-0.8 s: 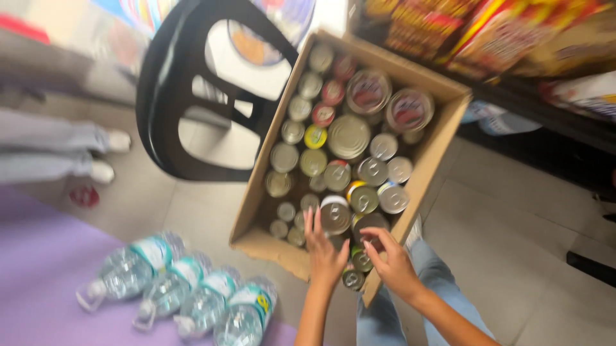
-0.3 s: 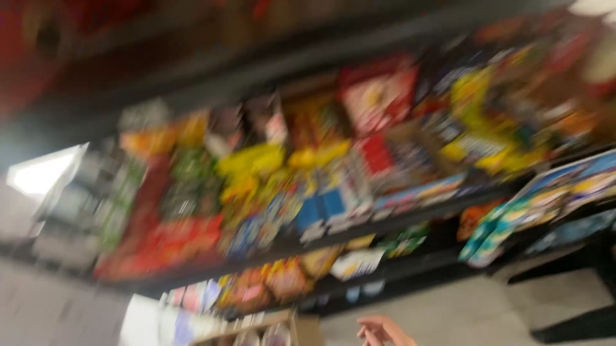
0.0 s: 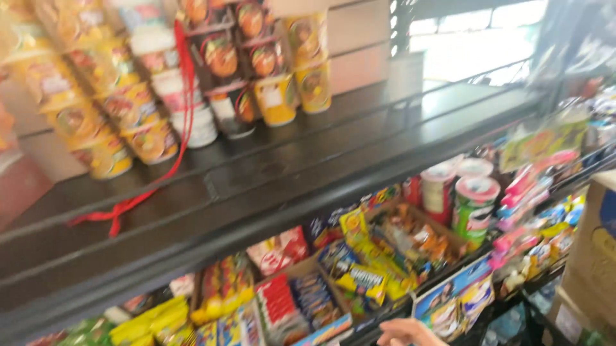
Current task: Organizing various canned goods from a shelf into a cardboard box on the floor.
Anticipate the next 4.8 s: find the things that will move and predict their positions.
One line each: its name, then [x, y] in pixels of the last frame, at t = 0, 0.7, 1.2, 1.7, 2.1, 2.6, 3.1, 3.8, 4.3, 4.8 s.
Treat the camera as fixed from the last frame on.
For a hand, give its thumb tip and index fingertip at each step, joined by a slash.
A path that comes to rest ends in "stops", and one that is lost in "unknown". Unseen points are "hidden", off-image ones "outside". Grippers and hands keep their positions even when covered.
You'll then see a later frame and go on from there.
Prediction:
white-labeled pull-tab can: hidden [406, 74] [405, 82] [332, 45] [409, 166] outside outside outside outside outside
right hand: [392, 339]/[383, 330] [395, 39]/[401, 18] [388, 73]/[398, 55] [340, 80]/[329, 6] [399, 212]/[463, 57] outside/[373, 343] outside outside outside outside

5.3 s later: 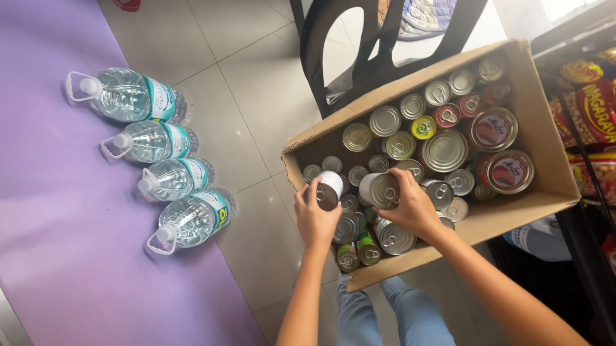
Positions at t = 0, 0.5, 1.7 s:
white-labeled pull-tab can: [380, 190] [354, 169] [330, 174]
white can with dark pull-tab lid: [327, 189] [317, 157] [297, 167]
left hand: [338, 205]/[320, 179] [334, 162]/[307, 141] [325, 273]/[317, 248]
right hand: [376, 210]/[389, 170] [353, 189]/[355, 147] [440, 303]/[451, 295]

